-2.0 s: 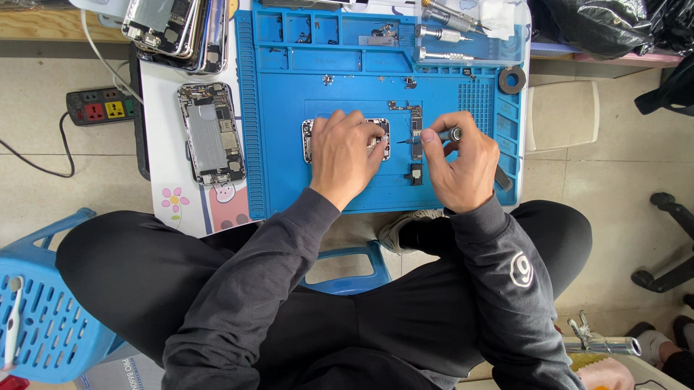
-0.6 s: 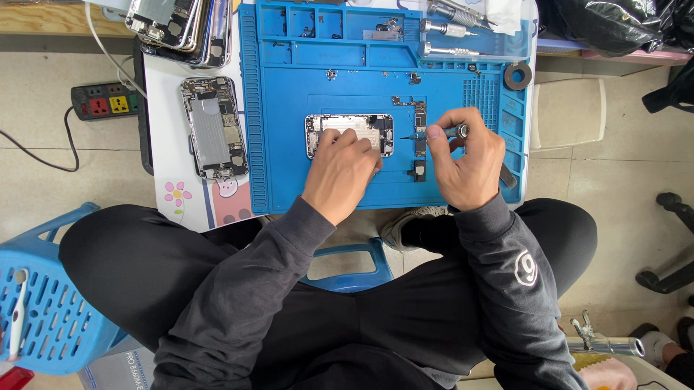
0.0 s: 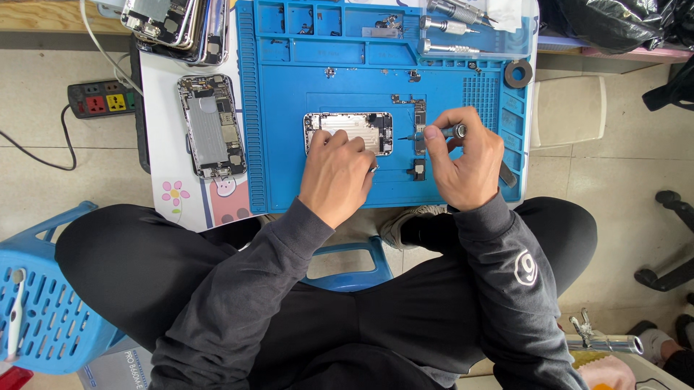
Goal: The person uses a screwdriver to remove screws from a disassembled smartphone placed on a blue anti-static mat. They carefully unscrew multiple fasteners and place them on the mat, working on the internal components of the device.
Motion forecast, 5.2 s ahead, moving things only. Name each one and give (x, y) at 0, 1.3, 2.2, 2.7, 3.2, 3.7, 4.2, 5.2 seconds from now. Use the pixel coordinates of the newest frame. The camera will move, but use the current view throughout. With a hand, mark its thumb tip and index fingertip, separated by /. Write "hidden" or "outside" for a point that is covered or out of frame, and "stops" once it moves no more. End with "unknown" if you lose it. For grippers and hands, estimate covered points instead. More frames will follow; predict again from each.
silver precision screwdriver: (439, 133) (400, 156) (402, 153) (402, 155) (402, 155) (407, 152) stops
right hand: (431, 125)/(434, 127) (390, 152)/(394, 154) (396, 147)/(399, 148) (394, 147)/(398, 150) (397, 146)/(399, 150) (400, 146)/(403, 148) stops

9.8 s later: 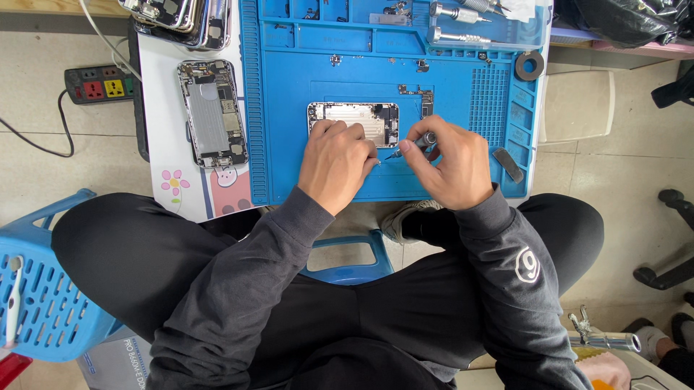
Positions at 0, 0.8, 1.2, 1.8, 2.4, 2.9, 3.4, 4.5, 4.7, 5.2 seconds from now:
silver precision screwdriver: (414, 145) (428, 126) (428, 130) (413, 133) (415, 132) (421, 129) (421, 136) (405, 136) (407, 135) (411, 132)
left hand: (384, 158)/(366, 159) (390, 155)/(384, 135) (385, 154)/(384, 134) (369, 146)/(371, 144) (368, 142)/(369, 152) (368, 142)/(369, 157) (368, 145)/(374, 151) (367, 144)/(376, 148) (369, 145)/(376, 147) (373, 144)/(375, 148)
right hand: (406, 140)/(410, 143) (419, 119)/(426, 124) (418, 121)/(425, 125) (421, 114)/(423, 122) (400, 130)/(402, 118) (411, 122)/(415, 117) (413, 134)/(411, 134) (409, 133)/(398, 128) (406, 135)/(401, 121) (412, 134)/(407, 125)

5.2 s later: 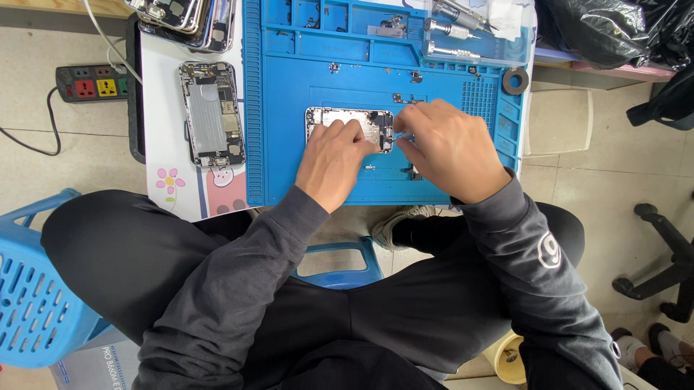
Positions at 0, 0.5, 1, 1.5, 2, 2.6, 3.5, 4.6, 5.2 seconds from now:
left hand: (369, 148)/(371, 151) (369, 148)/(371, 151) (369, 148)/(370, 151) (369, 148)/(373, 151) (369, 148)/(372, 150) (368, 147)/(371, 149) (368, 148)/(370, 150) (369, 144)/(379, 143) (383, 133)/(382, 123)

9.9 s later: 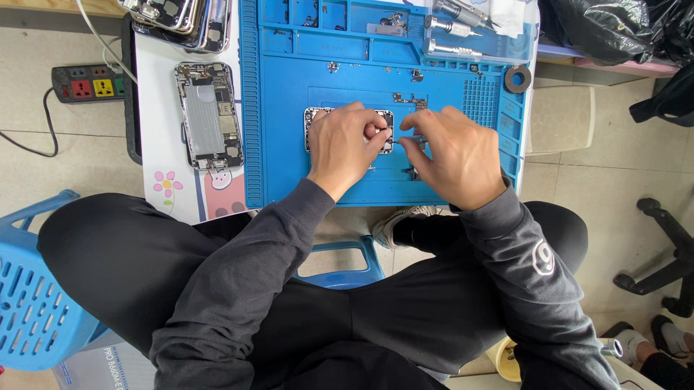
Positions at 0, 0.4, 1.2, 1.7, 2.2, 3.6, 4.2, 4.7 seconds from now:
silver precision screwdriver: (419, 140) (416, 138) (414, 138) (413, 140) (417, 138) (463, 110) stops
right hand: (413, 140)/(407, 129) (416, 142)/(408, 133) (409, 138)/(407, 133) (413, 142)/(404, 131) (418, 141)/(408, 131) (455, 107)/(457, 97) (455, 106)/(458, 94) (455, 105)/(460, 92)

